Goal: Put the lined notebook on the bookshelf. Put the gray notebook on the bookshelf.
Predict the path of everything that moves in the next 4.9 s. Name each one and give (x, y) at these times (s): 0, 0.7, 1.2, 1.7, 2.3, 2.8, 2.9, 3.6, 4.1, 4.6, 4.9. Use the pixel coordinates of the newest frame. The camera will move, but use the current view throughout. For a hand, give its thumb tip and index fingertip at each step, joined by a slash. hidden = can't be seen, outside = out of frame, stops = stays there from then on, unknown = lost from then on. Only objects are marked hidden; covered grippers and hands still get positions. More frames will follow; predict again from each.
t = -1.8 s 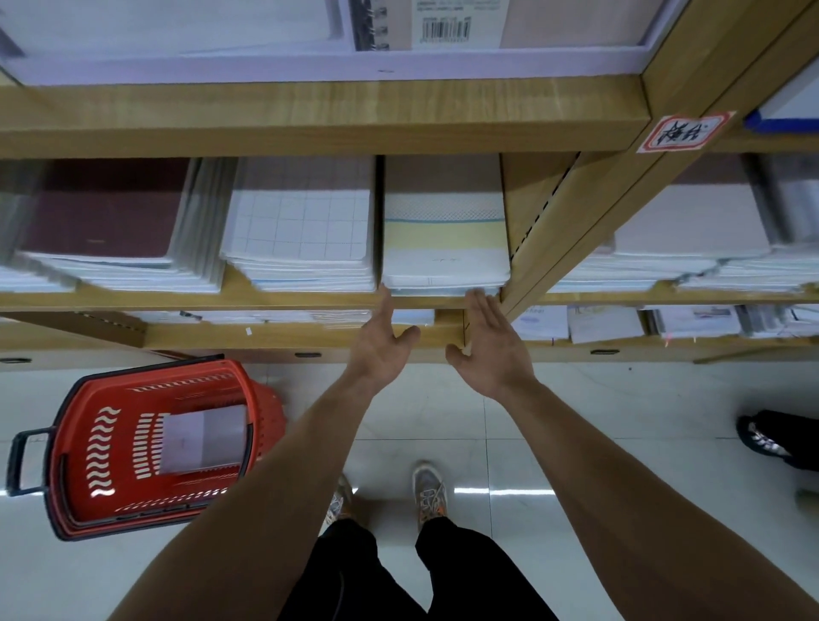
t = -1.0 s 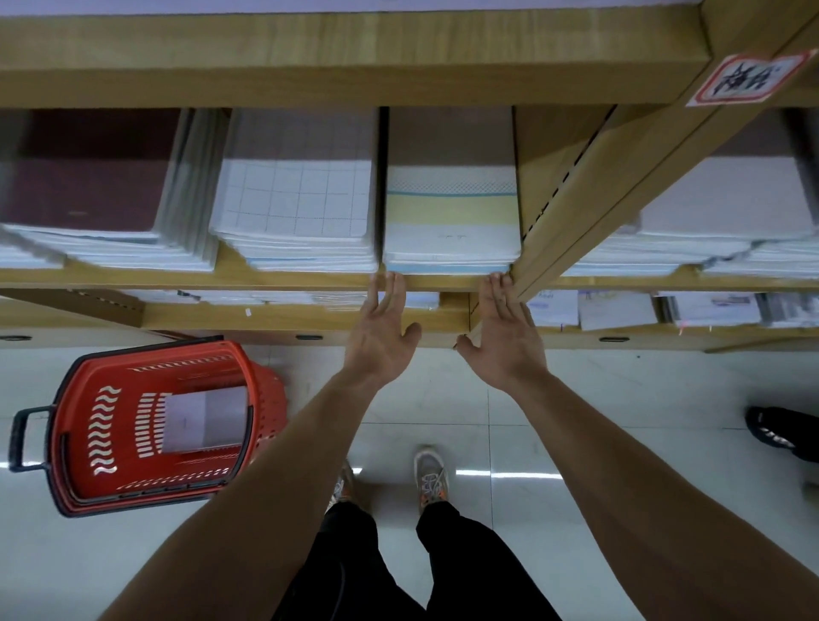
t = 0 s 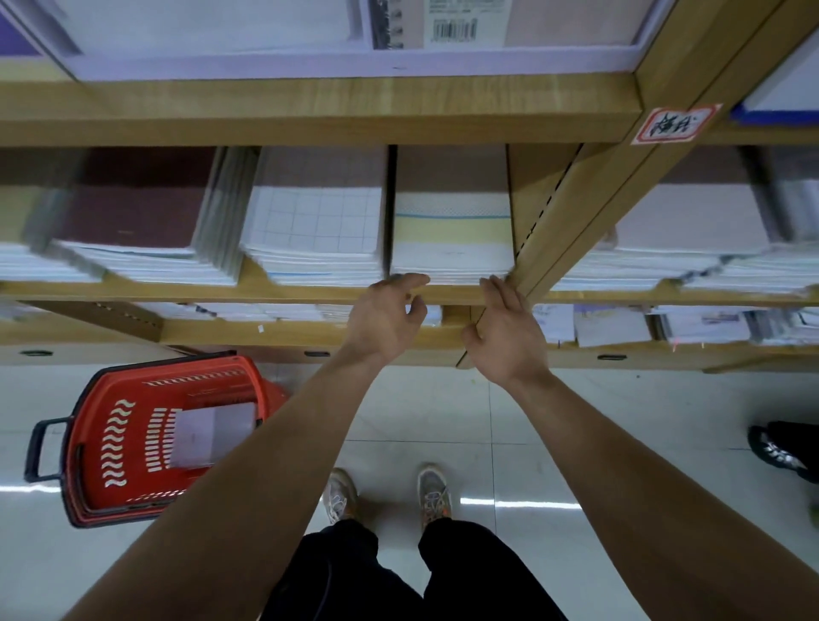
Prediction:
white lined notebook with yellow and blue stripes: (452, 207) (456, 232) (444, 244) (448, 275) (325, 223) (301, 190) (300, 189) (280, 205) hidden hidden hidden
left hand: (416, 295)/(424, 273) (423, 289)/(447, 254) (413, 298)/(430, 270) (415, 316)/(375, 262) (289, 260)/(277, 231) (256, 215)/(263, 189) (257, 216)/(263, 187) (120, 496)/(126, 499) (69, 538)/(67, 539) (182, 451)/(173, 463) (217, 440)/(206, 460)
right hand: (469, 323)/(488, 276) (510, 329)/(521, 300) (493, 267)/(486, 273) (493, 313)/(510, 286) (381, 254)/(397, 225) (337, 220)/(350, 189) (337, 220)/(352, 189) (193, 422)/(208, 387) (125, 458)/(137, 426) (195, 415)/(194, 401) (219, 416)/(216, 404)

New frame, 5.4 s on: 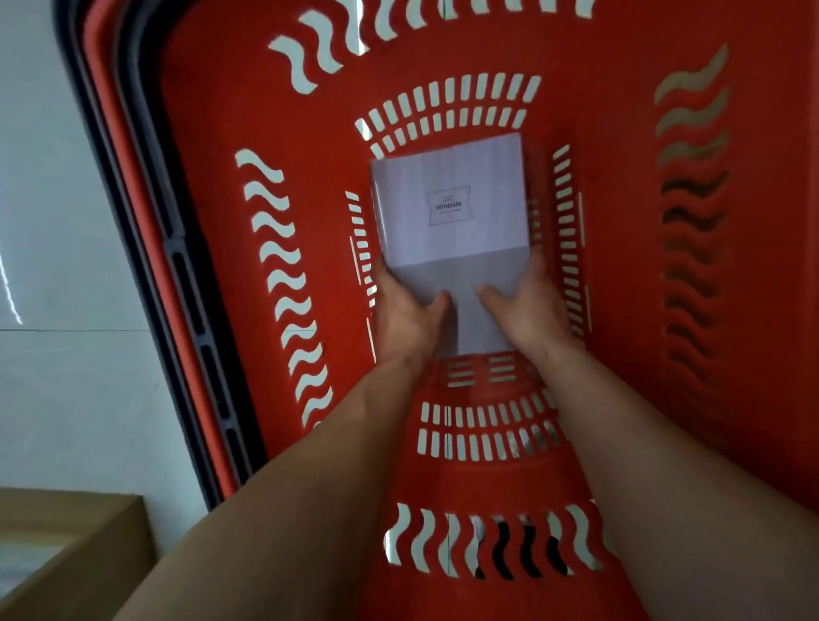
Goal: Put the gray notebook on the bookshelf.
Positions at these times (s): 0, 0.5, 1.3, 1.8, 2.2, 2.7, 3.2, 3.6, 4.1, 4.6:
stack of notebooks with two-tone gray cover: (454, 252) (459, 253) (458, 244) (457, 248) (460, 257) (463, 257) (455, 268) (376, 316) hidden hidden
left hand: (450, 292)/(385, 254) (445, 289)/(387, 264) (454, 271)/(402, 259) (438, 275)/(397, 262) (446, 280)/(399, 268) (455, 281)/(405, 255) (454, 298)/(377, 246) (280, 449)/(212, 275) unknown
right hand: (476, 285)/(525, 252) (472, 298)/(533, 252) (466, 294)/(531, 236) (464, 296)/(527, 232) (471, 292)/(527, 240) (484, 277)/(527, 239) (474, 306)/(503, 273) (416, 423)/(481, 351) unknown

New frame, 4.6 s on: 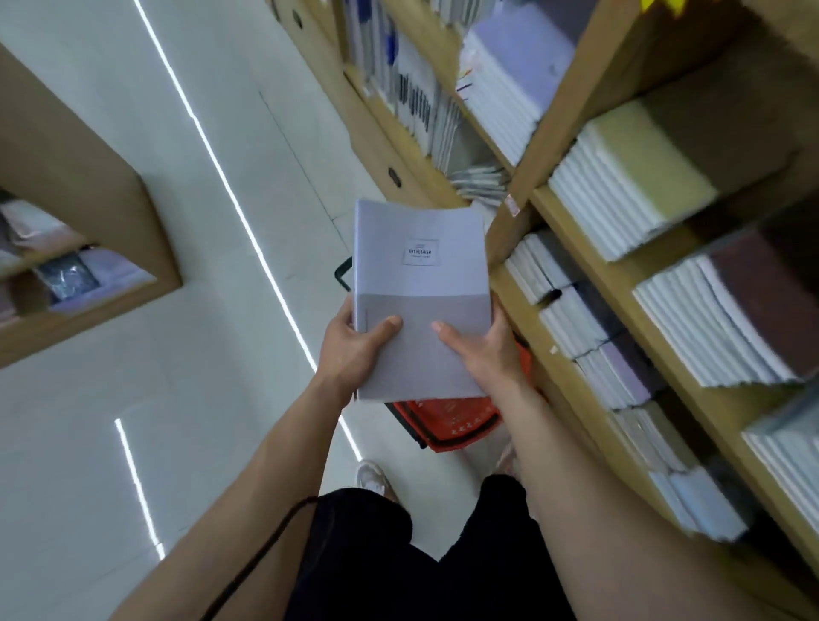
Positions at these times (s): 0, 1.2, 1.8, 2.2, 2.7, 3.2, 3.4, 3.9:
stack of notebooks with two-tone gray cover: (422, 298) outside outside outside outside outside outside outside
left hand: (398, 318)/(385, 299) outside outside outside outside outside outside outside
right hand: (432, 327)/(465, 297) outside outside outside outside outside outside outside

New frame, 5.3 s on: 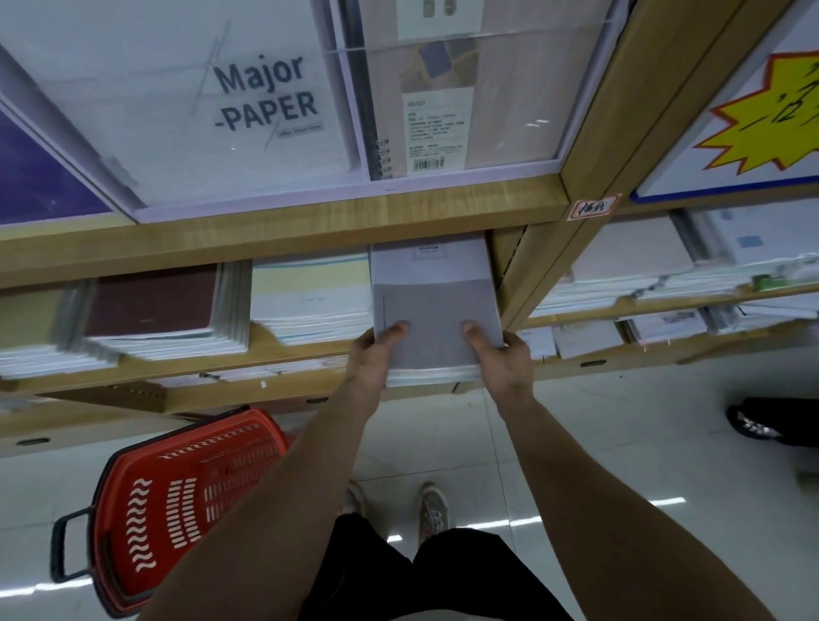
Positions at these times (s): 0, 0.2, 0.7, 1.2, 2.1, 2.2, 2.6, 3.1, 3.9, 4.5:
stack of notebooks with two-tone gray cover: (434, 294) (433, 296) (437, 277) (434, 267) (432, 261) stops
left hand: (412, 325)/(405, 329) (402, 334)/(397, 336) (414, 318)/(401, 318) (413, 308)/(397, 302) (419, 335)/(390, 303) (418, 343)/(388, 303) (412, 356)/(386, 313) (384, 347)/(382, 323) (396, 287)/(395, 261) (365, 289)/(355, 262)
right hand: (468, 324)/(481, 332) (471, 336)/(482, 346) (470, 320)/(500, 320) (456, 305)/(502, 303) (437, 336)/(485, 299) (437, 336)/(484, 298) (434, 360)/(468, 309) (434, 347)/(448, 306) (411, 297)/(426, 252) (404, 290)/(419, 248)

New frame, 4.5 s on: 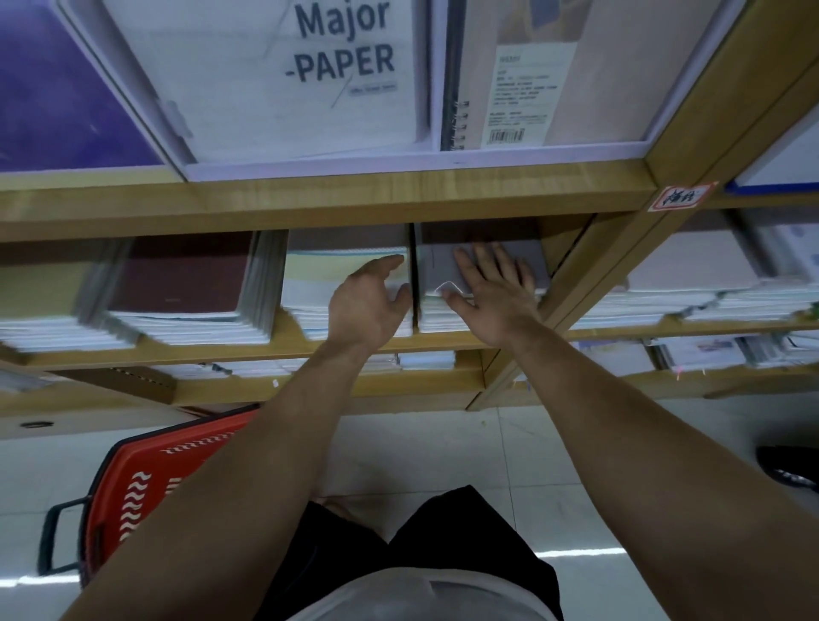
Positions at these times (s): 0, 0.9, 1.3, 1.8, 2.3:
left hand: (405, 282)/(395, 254) (390, 304)/(374, 263) (421, 364)/(413, 330) (437, 362)/(411, 316) (432, 367)/(420, 316)
right hand: (445, 286)/(461, 245) (444, 293)/(459, 249) (482, 344)/(490, 280) (478, 349)/(491, 282) (473, 336)/(492, 281)

